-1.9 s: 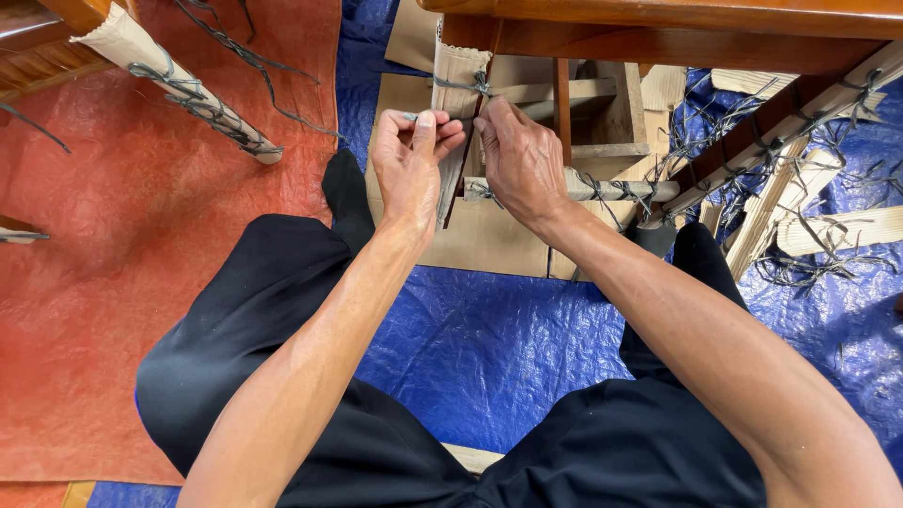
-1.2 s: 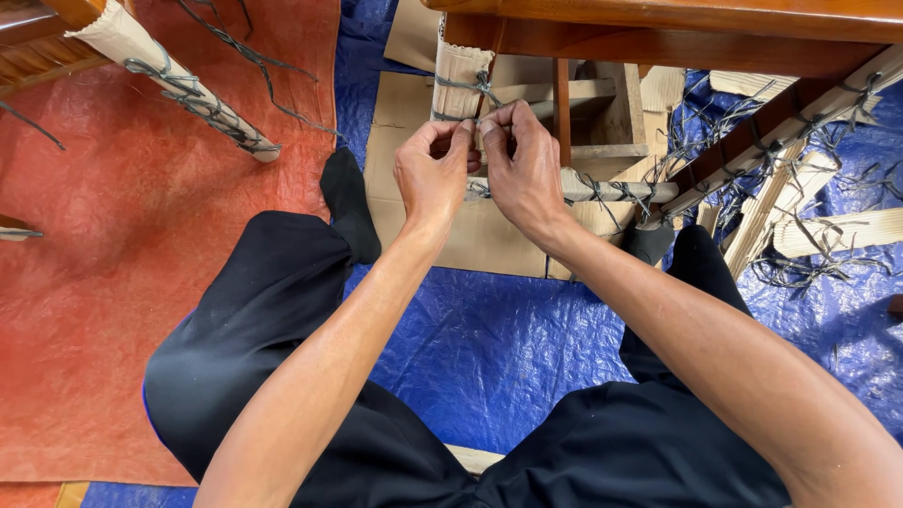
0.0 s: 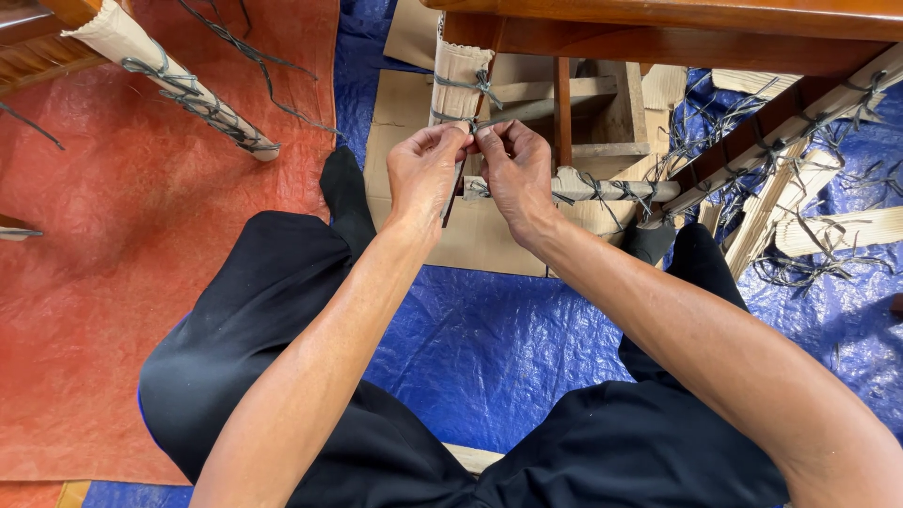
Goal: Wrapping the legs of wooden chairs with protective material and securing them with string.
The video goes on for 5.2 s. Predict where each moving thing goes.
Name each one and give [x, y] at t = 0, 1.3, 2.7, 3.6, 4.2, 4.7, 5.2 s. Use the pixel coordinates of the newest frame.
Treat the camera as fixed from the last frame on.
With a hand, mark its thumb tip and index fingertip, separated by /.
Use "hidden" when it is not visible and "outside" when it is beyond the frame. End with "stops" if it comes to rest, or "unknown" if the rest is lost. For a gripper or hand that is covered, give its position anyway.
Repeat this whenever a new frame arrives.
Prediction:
gray string strip: hidden hidden [755, 407] [616, 218] [536, 160] [487, 132] [502, 175]
left hand: [464, 125]/[467, 130] [448, 123]/[441, 122] [511, 262]/[505, 259] [394, 140]/[392, 143] [430, 98]/[440, 70] [417, 114]/[426, 114] [405, 169]/[410, 172]
right hand: [482, 128]/[479, 144] [490, 115]/[493, 134] [727, 366]/[739, 374] [592, 142]/[593, 145] [473, 102]/[465, 83] [496, 110]/[494, 119] [544, 196]/[540, 190]

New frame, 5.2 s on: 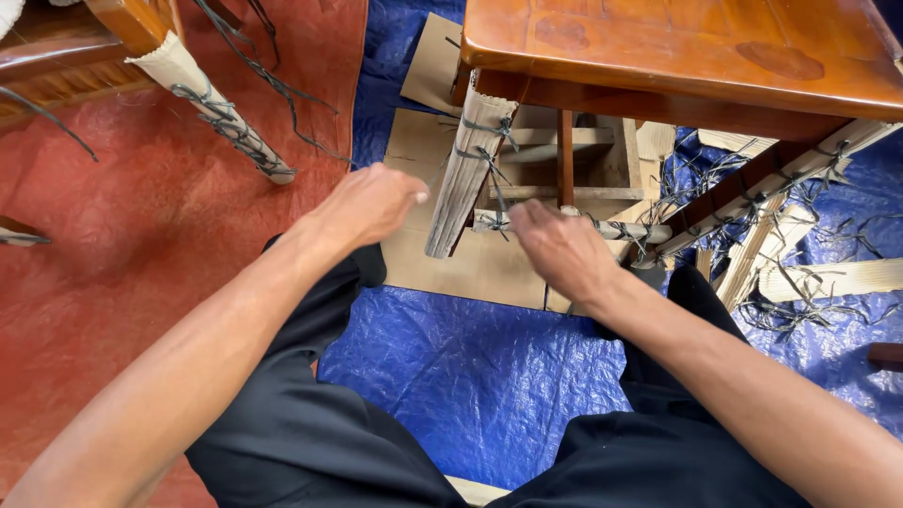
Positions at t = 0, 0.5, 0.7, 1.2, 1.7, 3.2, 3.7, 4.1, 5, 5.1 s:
gray string strip: [499, 202] [467, 218] [469, 218] [441, 197] [467, 228] [465, 200] [465, 205] [455, 195] [438, 194] [438, 192]
left hand: [412, 192]/[416, 195] [410, 239]/[410, 244] [417, 249]/[419, 253] [447, 257]/[447, 260] [474, 229]/[462, 234] [465, 184]/[470, 207] [447, 186]/[453, 208] [445, 185]/[451, 209] [483, 207]/[478, 229] [490, 201]/[488, 223]
right hand: [536, 223]/[533, 218] [476, 224]/[477, 205] [479, 220]/[483, 207] [467, 205]/[464, 194] [481, 230]/[465, 208] [473, 241]/[456, 202] [475, 197]/[486, 167] [473, 208]/[458, 187] [473, 209]/[466, 182] [472, 217]/[466, 184]

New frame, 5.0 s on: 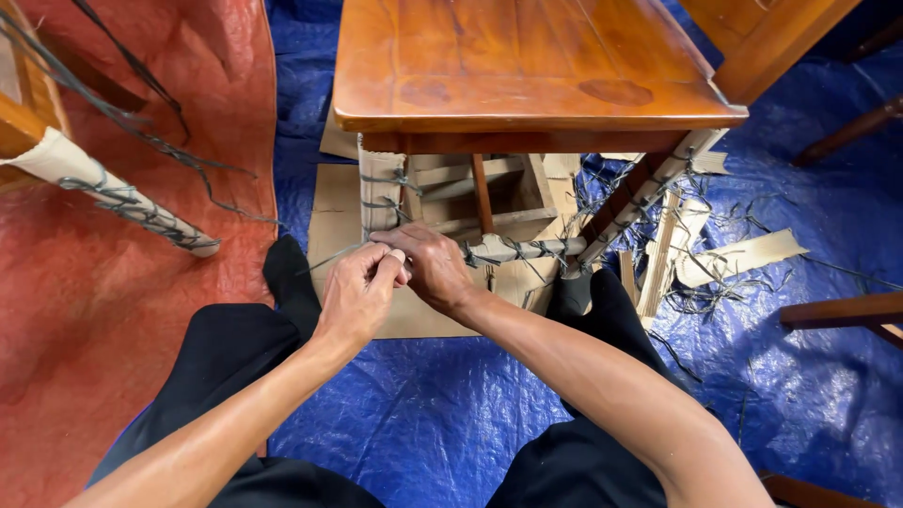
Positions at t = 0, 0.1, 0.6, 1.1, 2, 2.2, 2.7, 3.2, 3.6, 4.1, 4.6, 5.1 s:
gray string strip: [353, 250] [351, 249] [364, 251] [377, 254] [401, 228] [403, 223] [404, 230] [382, 230] [382, 224] [395, 223] stops
left hand: [397, 256]/[397, 277] [400, 250]/[405, 270] [394, 241]/[407, 265] [343, 214]/[354, 214] [371, 228]/[369, 238] [375, 226]/[374, 236] [380, 229]/[378, 241] [354, 213]/[354, 230] [357, 212]/[357, 230] [367, 220]/[362, 235] [379, 226]/[376, 239] [384, 233]/[387, 239]
right hand: [392, 258]/[380, 233] [393, 266]/[380, 236] [389, 265]/[378, 246] [391, 249]/[377, 241] [409, 228]/[418, 226] [421, 223]/[428, 231] [417, 227]/[423, 238] [420, 261]/[447, 290] [393, 230]/[409, 204] [406, 224]/[414, 226] [403, 223]/[414, 229] [405, 232]/[410, 237]

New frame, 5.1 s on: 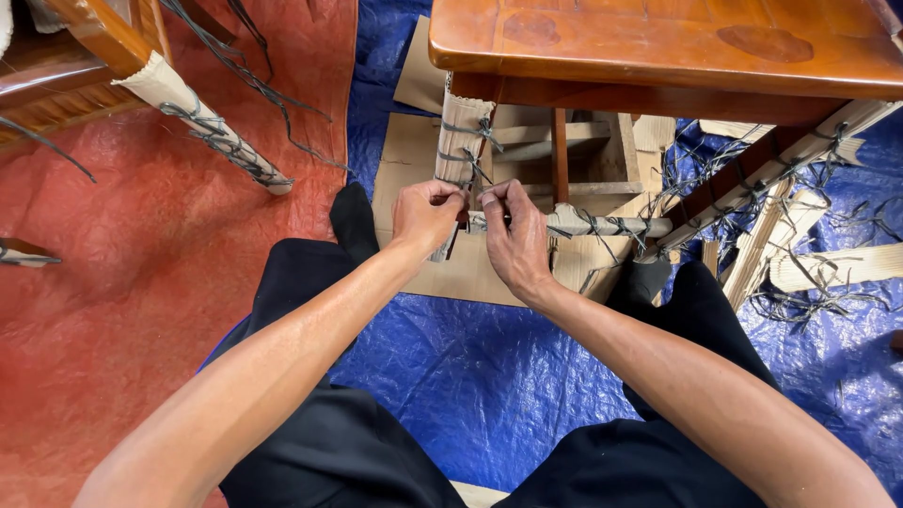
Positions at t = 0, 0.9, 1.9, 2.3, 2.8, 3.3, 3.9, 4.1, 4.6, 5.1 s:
gray string strip: [470, 190] [469, 192] [472, 189] [469, 186] [473, 182] [451, 194] stops
left hand: [463, 193]/[464, 200] [462, 195]/[460, 196] [462, 197]/[461, 192] [460, 196]/[458, 191] [448, 182]/[441, 179] [440, 189]/[432, 176] [455, 372]/[452, 359] [465, 415]/[462, 402] [463, 420]/[450, 408] [461, 412]/[453, 400]
right hand: [489, 194]/[492, 200] [474, 199]/[470, 209] [479, 192]/[474, 200] [478, 175]/[476, 193] [509, 171]/[506, 177] [547, 150]/[553, 155] [798, 442]/[796, 403] outside [587, 395]/[597, 383] [554, 335]/[574, 318]

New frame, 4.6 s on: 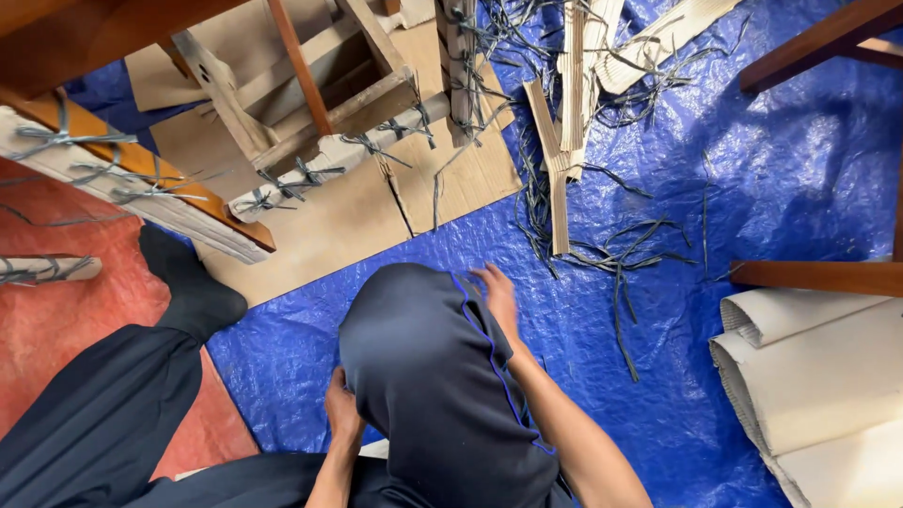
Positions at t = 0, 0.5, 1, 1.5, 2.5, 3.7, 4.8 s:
frayed gray string: [439, 181] [439, 181] [404, 210] [314, 247] [274, 178] [196, 122] [225, 170]
left hand: [371, 374]/[358, 369] [368, 367]/[359, 359] [357, 262]/[370, 264] [283, 297]/[309, 304] [148, 233]/[164, 260] [110, 117]/[130, 122] [51, 127]/[56, 128]
right hand: [469, 288]/[475, 271] [414, 250]/[426, 223] [426, 240]/[429, 227] [522, 168]/[494, 174] [215, 191]/[232, 196] [179, 74]/[187, 72] [186, 118]/[199, 128]

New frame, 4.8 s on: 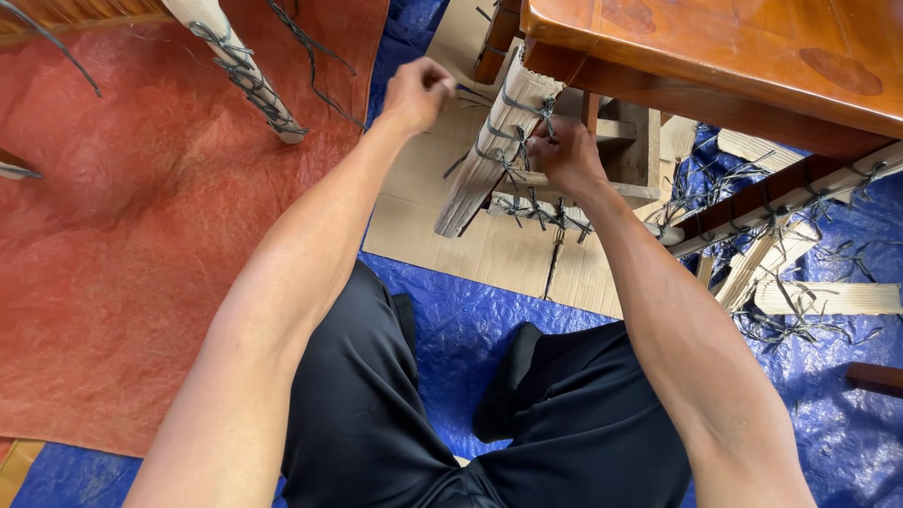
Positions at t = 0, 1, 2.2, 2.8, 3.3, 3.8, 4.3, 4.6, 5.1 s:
frayed gray string: [459, 162] [454, 183] [455, 207] [470, 199] [466, 188] [453, 184] [480, 195] [480, 194] [491, 189]
left hand: [451, 82]/[447, 82] [476, 143]/[480, 142] [459, 181]/[451, 191] [469, 188]/[464, 196] [443, 210]/[447, 221] [475, 221]/[474, 240] [471, 167]/[464, 180] [468, 181]/[474, 174] [490, 168]/[481, 201]
right hand: [535, 141]/[534, 151] [529, 161]/[524, 160] [469, 224]/[472, 246] [500, 196]/[502, 177] [489, 182]/[493, 179] [476, 197]/[477, 187] [483, 192]/[483, 186] [489, 191]/[486, 180] [498, 194]/[502, 188]

